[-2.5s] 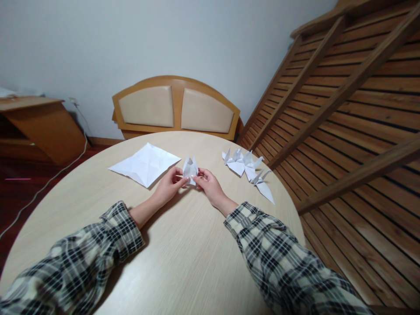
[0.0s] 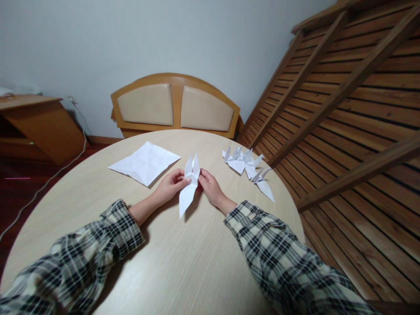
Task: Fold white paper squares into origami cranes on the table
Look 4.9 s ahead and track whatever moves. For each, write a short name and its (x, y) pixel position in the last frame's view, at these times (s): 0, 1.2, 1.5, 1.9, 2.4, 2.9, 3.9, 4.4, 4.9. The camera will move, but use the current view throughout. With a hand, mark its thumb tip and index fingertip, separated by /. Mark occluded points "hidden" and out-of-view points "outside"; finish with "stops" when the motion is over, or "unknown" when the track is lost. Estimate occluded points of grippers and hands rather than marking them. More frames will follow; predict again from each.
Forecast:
white origami paper crane: (190, 182) (187, 176) (188, 168) (190, 165) (187, 166) (187, 168) (187, 175) (180, 171) (175, 169)
left hand: (191, 181)/(188, 179) (185, 173)/(180, 171) (190, 176)/(185, 174) (185, 173)/(189, 170) (182, 171)/(184, 173) (183, 172)/(184, 174) (184, 173)/(189, 166) (176, 167)/(178, 160) unknown
right hand: (196, 174)/(193, 175) (192, 177)/(191, 179) (195, 176)/(192, 176) (196, 174)/(194, 174) (189, 177)/(188, 168) (187, 177)/(192, 165) (192, 173)/(197, 169) (180, 188)/(187, 181) (181, 189)/(185, 184)

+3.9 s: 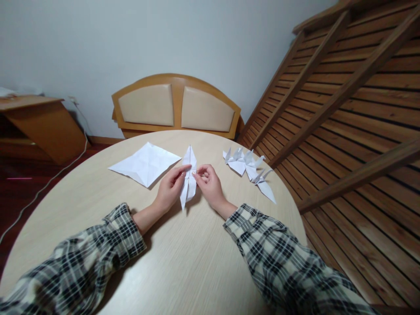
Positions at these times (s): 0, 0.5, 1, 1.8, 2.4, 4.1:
white origami paper crane: (188, 177) (181, 172) (176, 171) (184, 174) (189, 177) (183, 170)
left hand: (185, 174)/(190, 167) (177, 168)/(178, 162) unknown
right hand: (193, 174)/(198, 171) (181, 190)/(188, 183) (182, 190)/(186, 185) (188, 182)/(193, 174) (198, 174)/(197, 176) (188, 186)/(183, 170)

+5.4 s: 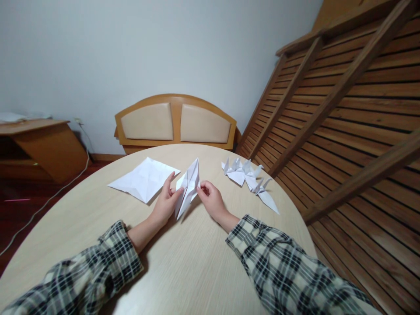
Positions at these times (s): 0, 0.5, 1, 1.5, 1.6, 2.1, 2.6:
white origami paper crane: (188, 187) (189, 189) (188, 192) (188, 190) (188, 190) (189, 193) (190, 196)
left hand: (184, 189)/(180, 176) (188, 192)/(187, 182) (182, 185)/(181, 186) (183, 186)/(182, 184) (183, 187)/(183, 184) (187, 192)/(186, 186) (188, 192)/(188, 177)
right hand: (197, 188)/(197, 191) (193, 191)/(193, 194) (195, 190)/(198, 197) (196, 189)/(195, 182) (194, 193)/(192, 185) (198, 189)/(193, 191) (191, 194)/(193, 180)

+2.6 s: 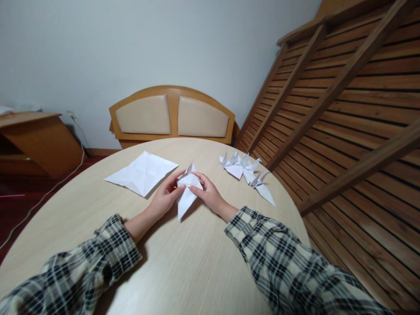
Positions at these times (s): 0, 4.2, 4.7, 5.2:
left hand: (186, 186)/(186, 171) (188, 187)/(185, 193) (185, 186)/(185, 186) (183, 189)/(185, 187)
right hand: (189, 187)/(190, 174) (314, 241)/(305, 231) (196, 191)/(193, 175) (193, 199)/(189, 182)

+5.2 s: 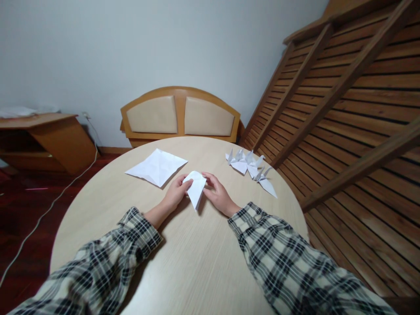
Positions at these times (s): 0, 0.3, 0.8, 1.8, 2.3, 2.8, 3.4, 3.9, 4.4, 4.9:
white origami paper crane: (195, 187) (197, 188) (200, 186) (197, 184) (203, 179) (194, 176) (193, 181) (195, 184) (200, 184) (206, 184)
left hand: (194, 181)/(195, 179) (196, 182)/(195, 172) (193, 176)/(199, 176) (195, 179)/(193, 176) (200, 182)/(202, 177) (186, 171)/(202, 176) (196, 180)/(200, 180) (200, 184)/(204, 183) (201, 185)/(204, 188) (195, 179)/(196, 170)
right hand: (203, 190)/(200, 175) (203, 190)/(199, 177) (206, 183)/(203, 181) (203, 183)/(202, 180) (207, 180)/(207, 179) (196, 197)/(195, 179) (202, 189)/(198, 182) (205, 186)/(203, 186) (212, 178)/(211, 183) (217, 173)/(216, 179)

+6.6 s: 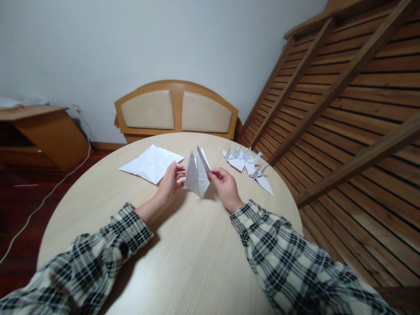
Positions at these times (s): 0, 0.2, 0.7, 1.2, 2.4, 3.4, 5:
white origami paper crane: (198, 174) (199, 172) (196, 168) (193, 169) (195, 164) (199, 168) (188, 178)

